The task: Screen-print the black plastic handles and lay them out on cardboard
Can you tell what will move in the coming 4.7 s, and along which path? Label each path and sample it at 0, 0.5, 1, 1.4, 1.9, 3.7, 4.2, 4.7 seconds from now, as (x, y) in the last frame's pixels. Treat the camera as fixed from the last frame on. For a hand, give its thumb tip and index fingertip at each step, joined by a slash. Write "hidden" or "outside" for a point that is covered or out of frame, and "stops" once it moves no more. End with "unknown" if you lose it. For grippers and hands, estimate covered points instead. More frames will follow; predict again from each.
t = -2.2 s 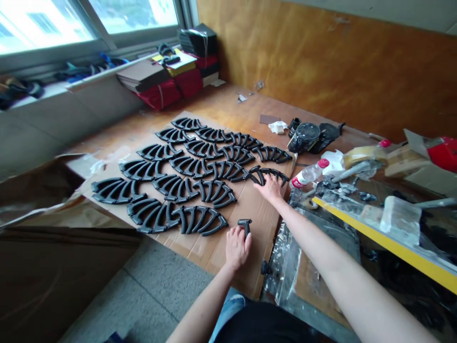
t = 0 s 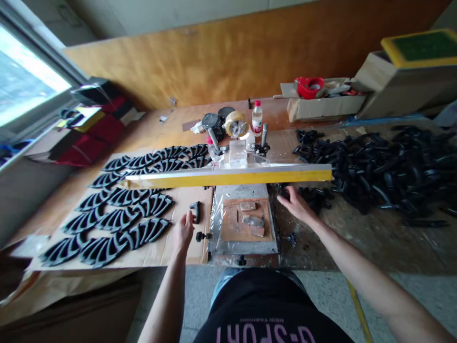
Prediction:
yellow-edged screen-printing frame: (232, 174) (233, 174) (232, 198) (232, 191) (231, 223) (222, 174) stops
black plastic handle: (283, 192) (234, 217) (230, 219) (227, 220) hidden (237, 217) (206, 216) (181, 214)
left hand: (191, 211)/(197, 218) (173, 174)/(189, 180) (173, 185)/(193, 184) (177, 180)/(192, 181) (191, 205)/(203, 206) (197, 194)/(212, 194) unknown
right hand: (280, 198)/(280, 193) (244, 213)/(246, 216) (233, 231)/(234, 214) (236, 227)/(232, 211) (285, 191)/(283, 181) (252, 215)/(257, 215) (297, 190)/(291, 189) (312, 202)/(302, 197)

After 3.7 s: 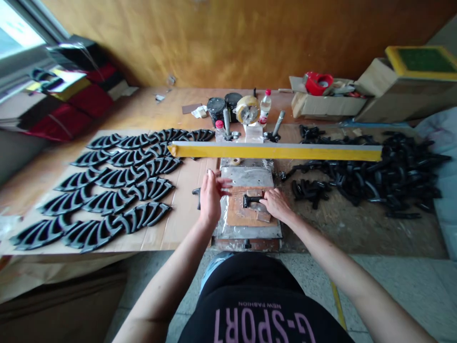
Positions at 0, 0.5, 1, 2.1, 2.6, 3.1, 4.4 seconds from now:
yellow-edged screen-printing frame: (268, 151) (268, 151) (268, 151) (268, 151) (268, 151) (258, 200) (257, 198)
black plastic handle: (253, 200) (219, 199) (192, 197) stops
black plastic handle: hidden (298, 191) (298, 191) (296, 196) (254, 202) hidden hidden
right hand: (260, 201)/(264, 202) (302, 181)/(295, 180) (313, 194)/(303, 189) (306, 198)/(297, 196) (268, 207)/(256, 200) (284, 188)/(279, 179) (281, 153)/(281, 144)

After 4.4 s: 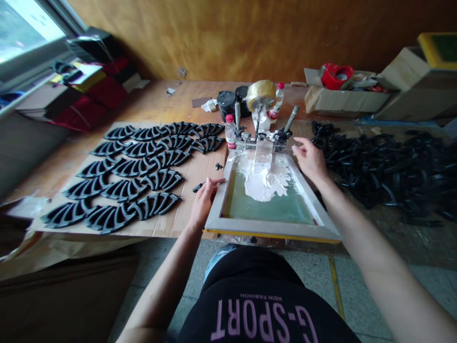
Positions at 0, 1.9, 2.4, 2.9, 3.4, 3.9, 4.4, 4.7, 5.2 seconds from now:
yellow-edged screen-printing frame: (266, 194) (265, 198) (258, 196) (259, 196) (279, 160) (284, 144) (284, 144) (284, 144) (265, 198)
ink-covered squeegee: (264, 153) (264, 153) (262, 198) (263, 198) (266, 128) stops
black plastic handle: hidden hidden hidden hidden (263, 197) (235, 207) (184, 204) stops
black plastic handle: hidden hidden hidden hidden hidden (310, 213) (310, 208) (266, 197) hidden
left hand: (212, 179)/(225, 181) (217, 184)/(226, 185) (229, 203)/(227, 197) (229, 203)/(226, 195) (204, 145)/(221, 147) (235, 207)/(241, 212) (189, 204)/(194, 212) (201, 183)/(206, 190) (215, 183)/(226, 183)
right hand: (292, 150)/(293, 141) (296, 175)/(291, 169) (264, 198)/(259, 201) (258, 201)/(254, 197) (285, 174)/(288, 178) (251, 210)/(249, 210) (307, 206)/(311, 210) (273, 199)/(267, 194) unknown

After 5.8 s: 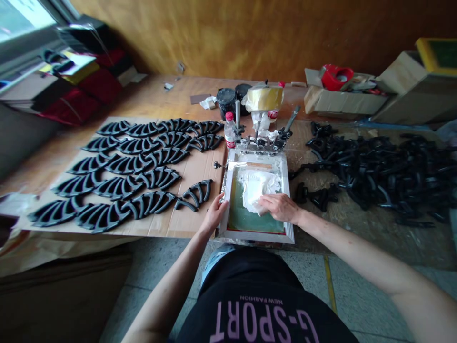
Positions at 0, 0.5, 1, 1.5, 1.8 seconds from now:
yellow-edged screen-printing frame: (257, 195) (258, 195) (283, 164) (277, 145) (277, 145)
ink-covered squeegee: (264, 204) (263, 195) (265, 136) stops
black plastic handle: hidden hidden (262, 197) (216, 207) (180, 217)
left hand: (227, 201)/(226, 195) (228, 201)/(225, 195) (206, 150)/(221, 149) (218, 207)/(228, 210) (179, 212)/(189, 216)
right hand: (267, 202)/(259, 204) (258, 198)/(253, 192) (274, 187)/(280, 189) (226, 206)/(226, 207) (190, 211)/(189, 204)

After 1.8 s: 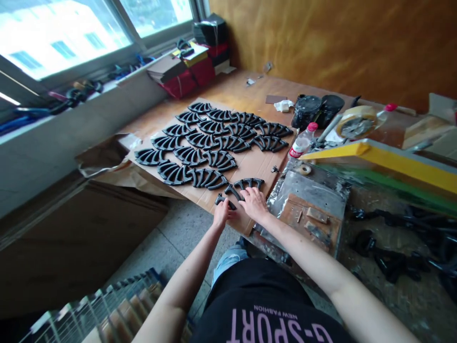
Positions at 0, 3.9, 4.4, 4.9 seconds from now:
black plastic handle: hidden hidden (385, 227) (346, 228)
right hand: (240, 202)/(241, 195) (381, 218)/(377, 204) (383, 237)/(367, 225) (344, 230)/(345, 227)

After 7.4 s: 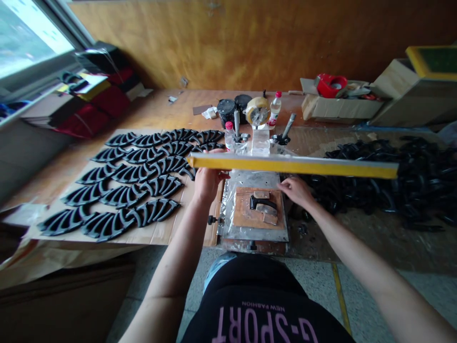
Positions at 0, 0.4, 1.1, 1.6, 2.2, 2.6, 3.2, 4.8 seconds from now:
yellow-edged screen-printing frame: (278, 164) (279, 149) (279, 149) (265, 204) (258, 201) (259, 201) (281, 165) (264, 203)
ink-covered squeegee: (261, 142) (261, 142) (261, 142) (261, 142) (260, 202) (267, 210) (266, 142) (266, 142)
black plastic handle: (262, 202) (238, 211) (211, 201) stops
black plastic handle: hidden hidden (277, 191) hidden hidden hidden (200, 204) (200, 204)
left hand: (206, 145)/(223, 151) (248, 209)/(254, 216) (215, 184)/(214, 190) (214, 181)/(225, 183) (229, 203)/(226, 196) (229, 202)/(227, 196) (209, 153)/(223, 155) (220, 188)/(227, 188)
right hand: (272, 191)/(279, 192) (252, 211)/(249, 213) (279, 196)/(275, 188) (288, 189)/(283, 194) (266, 203)/(261, 204) (264, 209)/(258, 210) unknown

